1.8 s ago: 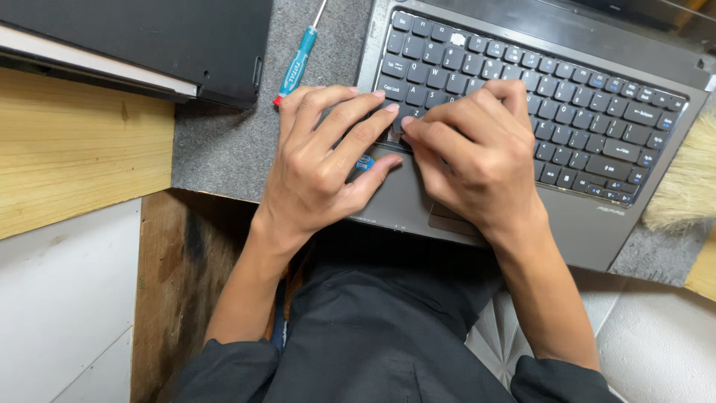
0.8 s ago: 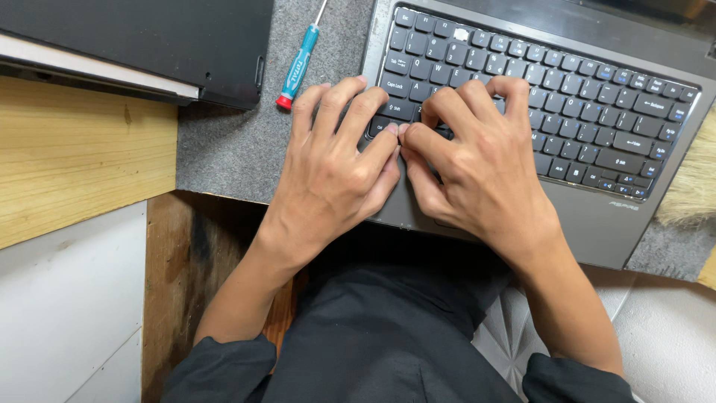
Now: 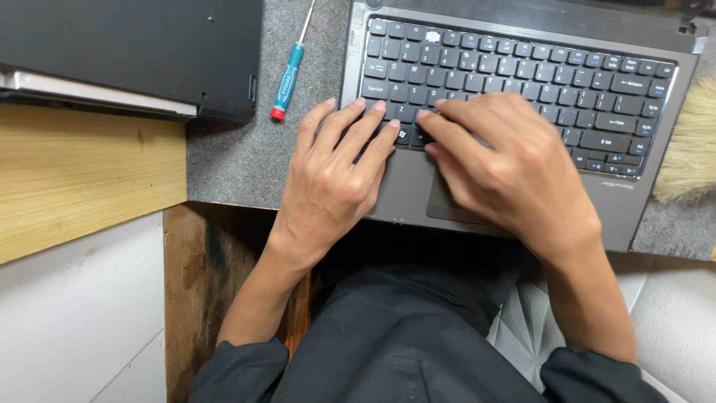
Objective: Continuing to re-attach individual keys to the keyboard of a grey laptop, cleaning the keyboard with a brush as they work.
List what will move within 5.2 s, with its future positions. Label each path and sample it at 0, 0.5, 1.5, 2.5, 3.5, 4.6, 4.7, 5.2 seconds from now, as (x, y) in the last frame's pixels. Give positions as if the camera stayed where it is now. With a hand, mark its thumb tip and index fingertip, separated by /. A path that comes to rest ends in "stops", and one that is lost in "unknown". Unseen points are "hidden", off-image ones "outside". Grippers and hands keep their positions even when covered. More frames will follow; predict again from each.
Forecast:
paintbrush with yellow handle: (690, 146) (690, 146) outside outside outside outside outside outside
left hand: (381, 137)/(392, 124) (396, 122)/(387, 147) (407, 132)/(410, 126) (408, 126)/(393, 148) (402, 124)/(399, 139) (401, 122)/(405, 125) (399, 124)/(405, 129) (391, 114)/(401, 132)
right hand: (433, 134)/(425, 120) outside outside outside outside outside outside outside

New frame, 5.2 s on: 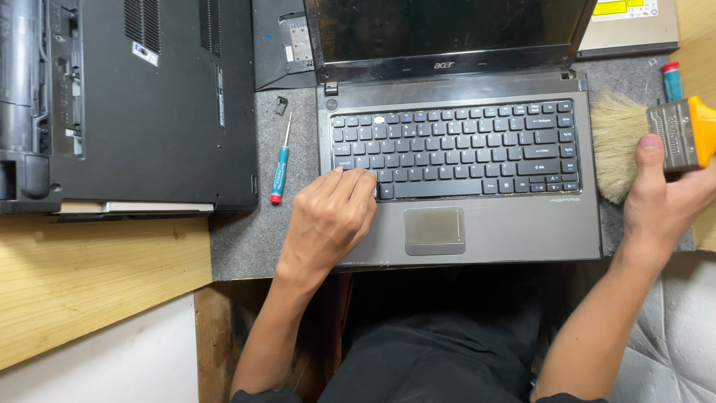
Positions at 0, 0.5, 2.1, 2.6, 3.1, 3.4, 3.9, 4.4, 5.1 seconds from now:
paintbrush with yellow handle: (671, 137) (642, 122) (507, 81) (672, 77) (647, 82) stops
black Alt keycap: (386, 191) (340, 173) (342, 179) (348, 178) (355, 178) (360, 181) (363, 184) (365, 189) (365, 193)
left hand: (355, 181)/(366, 192) (323, 169)/(333, 173) (331, 176)/(331, 184) (337, 175)/(341, 178) (343, 175)/(343, 178) (348, 175)/(349, 179) (357, 182)/(360, 175) (362, 189)/(362, 186) (356, 189)/(361, 191)
right hand: (649, 134)/(693, 121) (639, 120)/(694, 116) (490, 89)/(517, 76) (682, 77)/(684, 59) (555, 129)/(570, 91) (388, 194)/(383, 170) (379, 179)/(382, 188) (375, 194)/(385, 192) (375, 198)/(390, 202)

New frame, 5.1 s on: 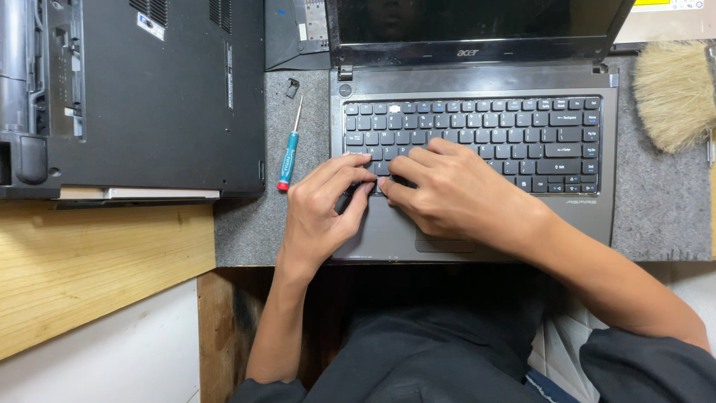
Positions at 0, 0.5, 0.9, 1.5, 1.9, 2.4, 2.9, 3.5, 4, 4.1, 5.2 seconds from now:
paintbrush with yellow handle: (682, 92) (682, 92) (682, 92) (682, 92) (682, 92) (682, 92) (682, 92) (682, 92) (682, 92) outside (614, 95)
black Alt keycap: (377, 184) (382, 184) (386, 184) (392, 184) (394, 184) hidden hidden (403, 180) (379, 189) (372, 189) (374, 186)
left hand: (369, 180)/(374, 182) (369, 180)/(374, 182) (370, 183)/(375, 182) (379, 188)/(383, 178) (382, 190)/(385, 183) (377, 189)/(381, 186) (381, 188)/(385, 184) (403, 184)/(400, 172) (374, 191)/(374, 194) (365, 189)/(368, 190) (368, 186)/(372, 185)
right hand: (388, 190)/(403, 194) (392, 193)/(397, 198) (392, 190)/(396, 193) (400, 188)/(398, 171) (398, 188)/(409, 175) (401, 191)/(400, 184) (406, 186)/(406, 183) (413, 165)/(425, 177) outside outside (603, 108)/(674, 109)

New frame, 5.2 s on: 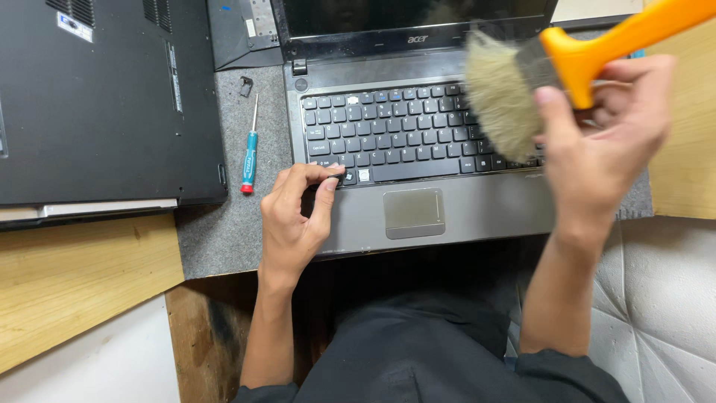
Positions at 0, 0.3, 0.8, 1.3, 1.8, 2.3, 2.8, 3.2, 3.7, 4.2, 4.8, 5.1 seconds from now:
paintbrush with yellow handle: (546, 67) (651, 78) (647, 83) stops
black Alt keycap: (338, 178) (350, 176) (367, 187) (363, 177) (359, 175) stops
left hand: (331, 179)/(335, 177) (346, 179)/(349, 178) (358, 185)/(361, 189) (351, 176)/(352, 170) (349, 178)/(355, 176) (353, 185)/(356, 178) (357, 189)/(357, 180) (360, 187)/(354, 183) (343, 184)/(348, 169) stops
right hand: (544, 84)/(604, 80) (656, 90)/(690, 87) (398, 185)/(403, 181) (389, 168)/(374, 178) (387, 181)/(368, 177) (376, 188)/(367, 178) (370, 182)/(373, 181) (370, 180)/(376, 185) (368, 179)/(363, 176) (372, 179)/(360, 179) (366, 183)/(374, 187) (369, 181)/(377, 185)

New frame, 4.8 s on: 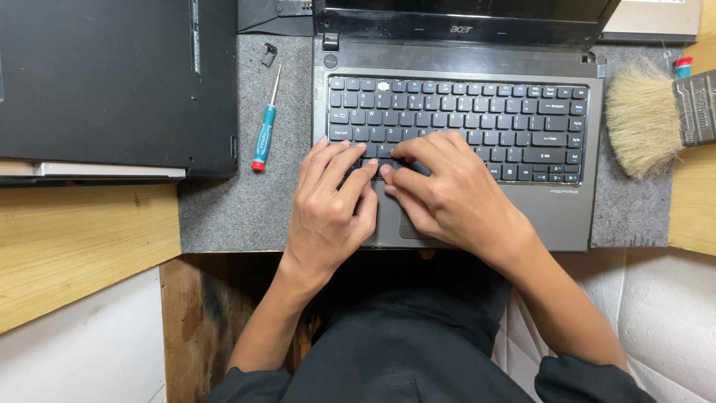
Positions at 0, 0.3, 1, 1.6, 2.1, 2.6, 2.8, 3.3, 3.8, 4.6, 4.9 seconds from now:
paintbrush with yellow handle: (687, 111) (687, 111) (687, 111) (687, 111) (687, 111) (687, 111) (687, 111) (687, 111) (687, 111) (698, 108) (713, 101)
black spacebar keycap: (432, 172) (432, 172) (432, 172) (445, 172) (445, 170) (442, 170) (442, 169) (444, 169) (442, 168) (450, 169) (449, 169)
left hand: (364, 178)/(376, 162) (364, 178)/(376, 162) (391, 178)/(401, 169) (411, 161)/(410, 170) (407, 160)/(413, 168) (410, 161)/(415, 167) (428, 166)/(415, 168) (415, 154)/(414, 174) (419, 156)/(417, 171) (424, 159)/(412, 182) (424, 160)/(412, 184)
right hand: (390, 177)/(398, 183) (393, 176)/(400, 181) (459, 175)/(463, 161) (464, 166)/(462, 164) (463, 173)/(459, 158) (463, 168)/(459, 160) (463, 169)/(460, 160) (461, 173)/(460, 159) (477, 157)/(464, 161) (715, 121)/outside (711, 101)/outside

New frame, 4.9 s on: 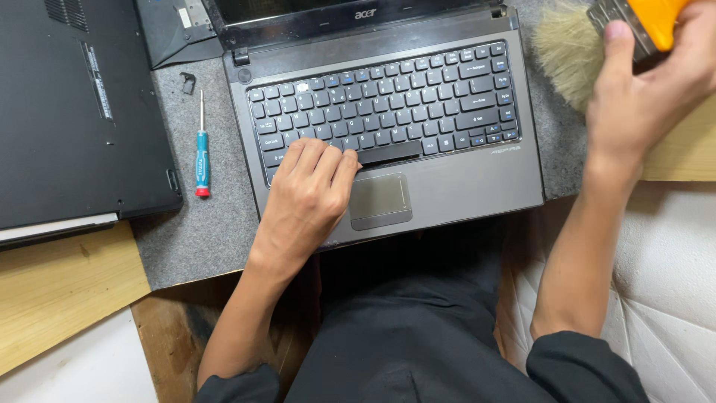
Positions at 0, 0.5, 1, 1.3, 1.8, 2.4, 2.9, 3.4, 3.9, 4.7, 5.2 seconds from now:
paintbrush with yellow handle: (622, 25) (497, 115) (637, 66) (635, 67) (635, 67) (635, 67) (635, 67) (635, 67) (635, 67) (546, 70) (623, 45)
black Alt keycap: (430, 146) (430, 146) (430, 146) (430, 146) (430, 146) (430, 147) (426, 146) (427, 148) (423, 127) (416, 90) (432, 124)
left hand: (346, 150)/(341, 176) (344, 146)/(340, 171) (421, 207)/(395, 164) (422, 189)/(396, 155) (409, 184)/(396, 160) (407, 158)/(405, 129) (407, 159)/(402, 134) (419, 143)/(412, 143) (424, 134)/(410, 142) (404, 91)/(401, 101) (420, 130)/(412, 133)
right hand: (622, 25)/(655, 41) (518, 108)/(514, 106) (614, 66)/(659, 57) (640, 105)/(684, 113) (433, 153)/(437, 129) (436, 145)/(434, 132) (436, 134)/(433, 132) (440, 127)/(443, 143) (618, 101)/(669, 94) (521, 90)/(560, 99) (589, 64)/(623, 68)

